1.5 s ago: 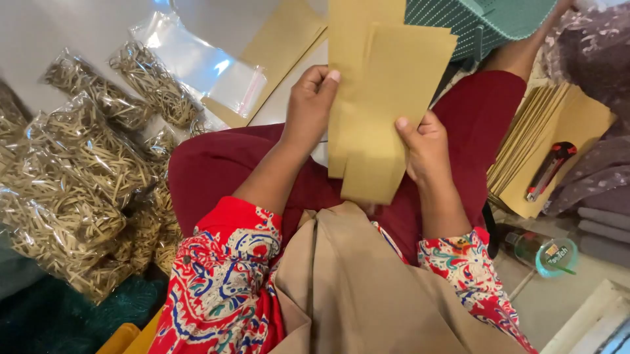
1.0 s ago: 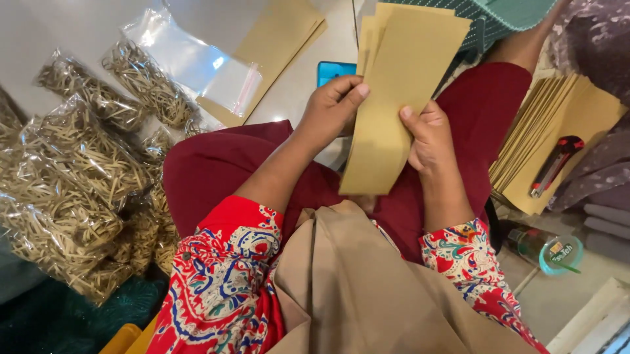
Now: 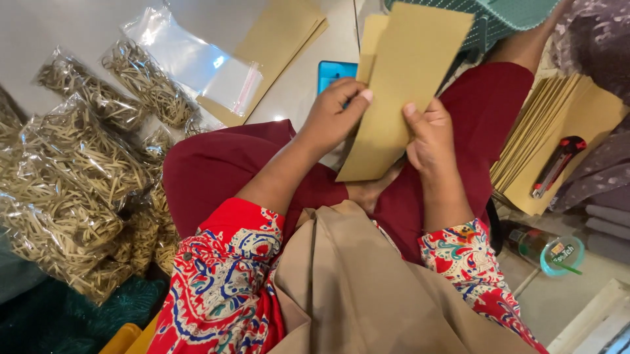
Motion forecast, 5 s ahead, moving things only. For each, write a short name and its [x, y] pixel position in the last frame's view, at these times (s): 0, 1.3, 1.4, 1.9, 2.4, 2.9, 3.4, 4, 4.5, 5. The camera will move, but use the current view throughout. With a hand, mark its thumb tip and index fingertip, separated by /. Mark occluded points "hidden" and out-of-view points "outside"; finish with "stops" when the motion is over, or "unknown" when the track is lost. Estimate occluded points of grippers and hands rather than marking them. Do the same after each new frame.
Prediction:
bunch of brown paper strips: [374, 64] [254, 33] [177, 39] [239, 63] [358, 61] [366, 64] [352, 54] [346, 47] [274, 20] [337, 25]
brown paper strip: hidden [381, 60] [340, 49] [301, 49] [258, 49] stops
brown paper strip: hidden hidden hidden hidden [399, 73] [415, 87] [401, 81] [401, 68] [417, 39] [393, 51]
left hand: [366, 97]/[372, 98] [198, 2]/[198, 14] [100, 12]/[110, 7] [192, 16]/[177, 30] [334, 76]/[338, 47] [346, 88]/[327, 50] [354, 87]/[354, 95] [332, 80]/[336, 37] [260, 29]/[278, 13] [349, 53]/[358, 31]
right hand: [406, 100]/[411, 94] [393, 61]/[397, 38] [361, 42]/[366, 16] [309, 1]/outside [406, 87]/[404, 89] [409, 100]/[408, 88] [400, 96]/[402, 88] [423, 64]/[429, 90] outside [453, 7]/[450, 4]

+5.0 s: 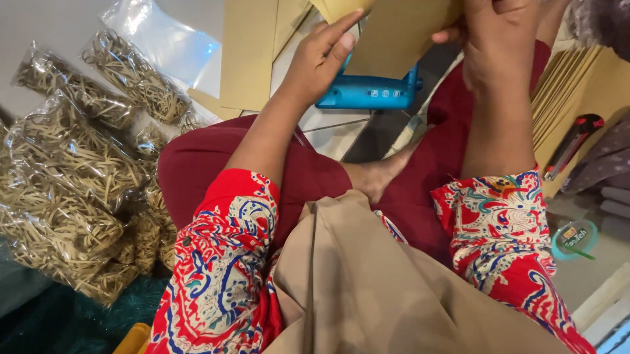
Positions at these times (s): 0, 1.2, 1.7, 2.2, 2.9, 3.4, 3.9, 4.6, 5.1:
brown paper strip: [399, 34] [391, 34] [391, 34] [389, 34] [386, 35] stops
left hand: [349, 40]/[359, 13] [354, 44]/[342, 63] [354, 47]/[334, 65] stops
right hand: outside [420, 38]/[423, 47] [417, 41]/[420, 47] [416, 42]/[416, 45] [417, 42]/[413, 40] [405, 97]/[433, 57] [407, 72]/[410, 71] [408, 76]/[419, 52] [394, 100]/[428, 52]

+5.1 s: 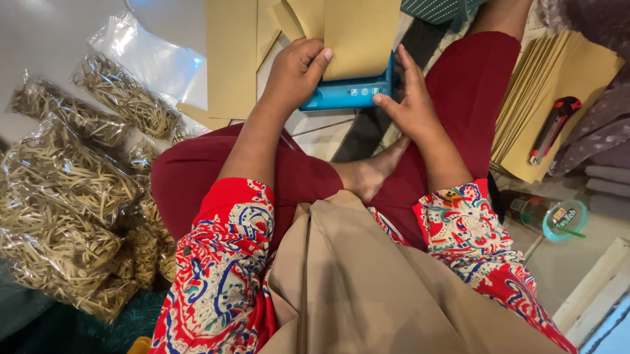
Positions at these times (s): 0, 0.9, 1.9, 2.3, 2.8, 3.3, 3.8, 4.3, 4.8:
bunch of brown paper strips: [299, 20] [298, 17] [258, 28] [250, 21] [258, 21] [258, 22] [261, 16] [256, 16] [256, 20]
brown paper strip: [360, 37] [363, 34] [356, 25] stops
left hand: [329, 52]/[312, 69] [330, 52]/[315, 68] [308, 62]/[293, 37] [350, 80]/[305, 36] [347, 79]/[309, 31] [348, 79]/[311, 31] [346, 80]/[312, 31] [346, 81]/[308, 30] [353, 91]/[305, 33]
right hand: [375, 95]/[402, 48] [375, 98]/[393, 50] [376, 114]/[398, 65] [397, 125]/[398, 101] [398, 125]/[398, 72] [404, 118]/[392, 69] [409, 112]/[385, 48] [413, 74]/[388, 48] [388, 53]/[386, 51]

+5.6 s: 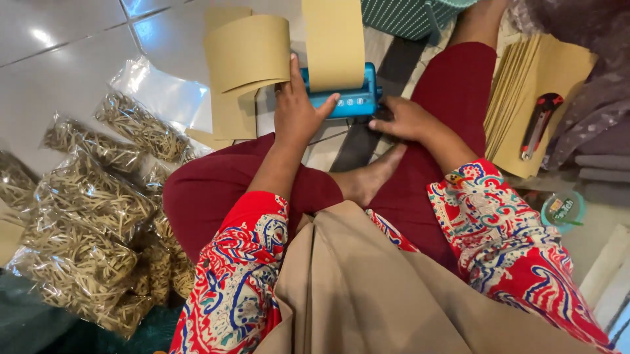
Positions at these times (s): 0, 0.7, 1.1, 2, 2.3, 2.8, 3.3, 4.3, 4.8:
blue hand-crank paper shredder: [342, 94] [342, 92] [342, 93] [341, 92] [341, 89] [335, 95] stops
bunch of brown paper strips: [249, 53] [249, 50] [253, 43] [252, 42] [252, 41] [245, 52] [241, 59] stops
brown paper strip: [334, 43] [334, 43] [334, 43] [334, 43] [334, 43] [334, 43] [323, 69] [323, 59] [323, 53]
right hand: [371, 125]/[375, 105] [374, 126]/[392, 127] [391, 127]/[386, 101] [393, 121]/[370, 71] [398, 102]/[368, 67] [387, 119]/[359, 60] [382, 122]/[354, 68] [369, 88]/[370, 90] [371, 136]/[378, 129]

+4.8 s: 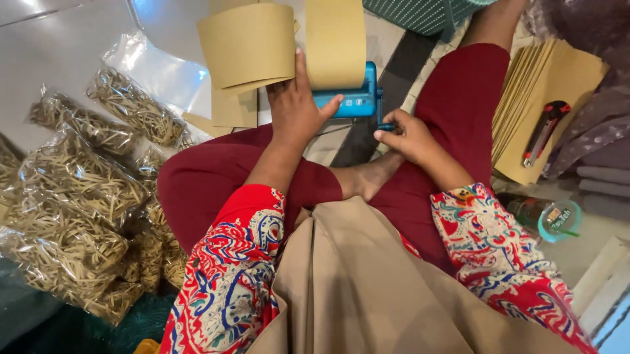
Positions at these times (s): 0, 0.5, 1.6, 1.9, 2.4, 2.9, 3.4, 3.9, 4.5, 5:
blue hand-crank paper shredder: [341, 93] [343, 90] [341, 94] [342, 90] [342, 88] [340, 87] [338, 85] [339, 85] [339, 87] [339, 79]
brown paper strip: [336, 44] [337, 41] [341, 53] [344, 58] [337, 57] [339, 81] [339, 84] [337, 83] [341, 85] [343, 82]
right hand: [378, 135]/[385, 128] [398, 96]/[398, 81] [391, 130]/[387, 127] [397, 107]/[394, 107] [380, 47]/[385, 48] [386, 128]/[387, 121] [404, 74]/[401, 79] [377, 61]/[379, 65] [393, 129]/[392, 123] [402, 86]/[404, 83]

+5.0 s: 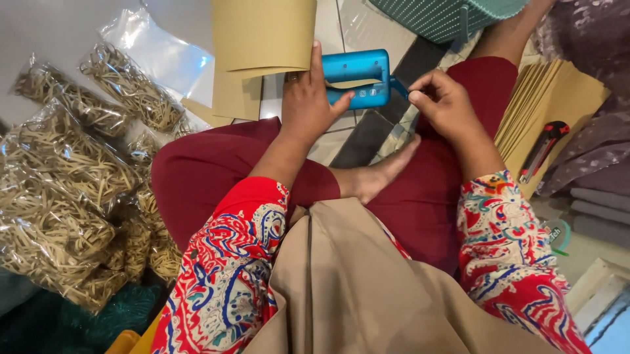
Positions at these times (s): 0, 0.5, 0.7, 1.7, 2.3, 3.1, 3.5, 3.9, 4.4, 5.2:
blue hand-crank paper shredder: [351, 81] [353, 78] [351, 77] [351, 82] [351, 79] [340, 93] stops
bunch of brown paper strips: [264, 34] [271, 29] [269, 30] [274, 31] [279, 29] [284, 50] [289, 57] [258, 41] [233, 40] [243, 46]
brown paper strip: hidden hidden hidden hidden hidden [306, 52] [311, 48] [336, 35] [348, 38] [352, 40]
left hand: [354, 92]/[316, 44] [353, 90]/[317, 44] [351, 90]/[313, 44] [353, 92]/[319, 46] [352, 91]/[320, 45] [272, 47]/[233, 1] [275, 58]/[286, 46] [252, 34]/[260, 41] [270, 45]/[260, 23] [320, 56]/[312, 60]
right hand: [412, 93]/[414, 91] [414, 59]/[413, 60] [397, 28]/[397, 41] [405, 110]/[404, 125] [417, 58]/[411, 86] [328, 46]/[334, 33] [338, 34]/[340, 30] [360, 23]/[367, 18] [370, 36]/[380, 31] [378, 54]/[381, 55]

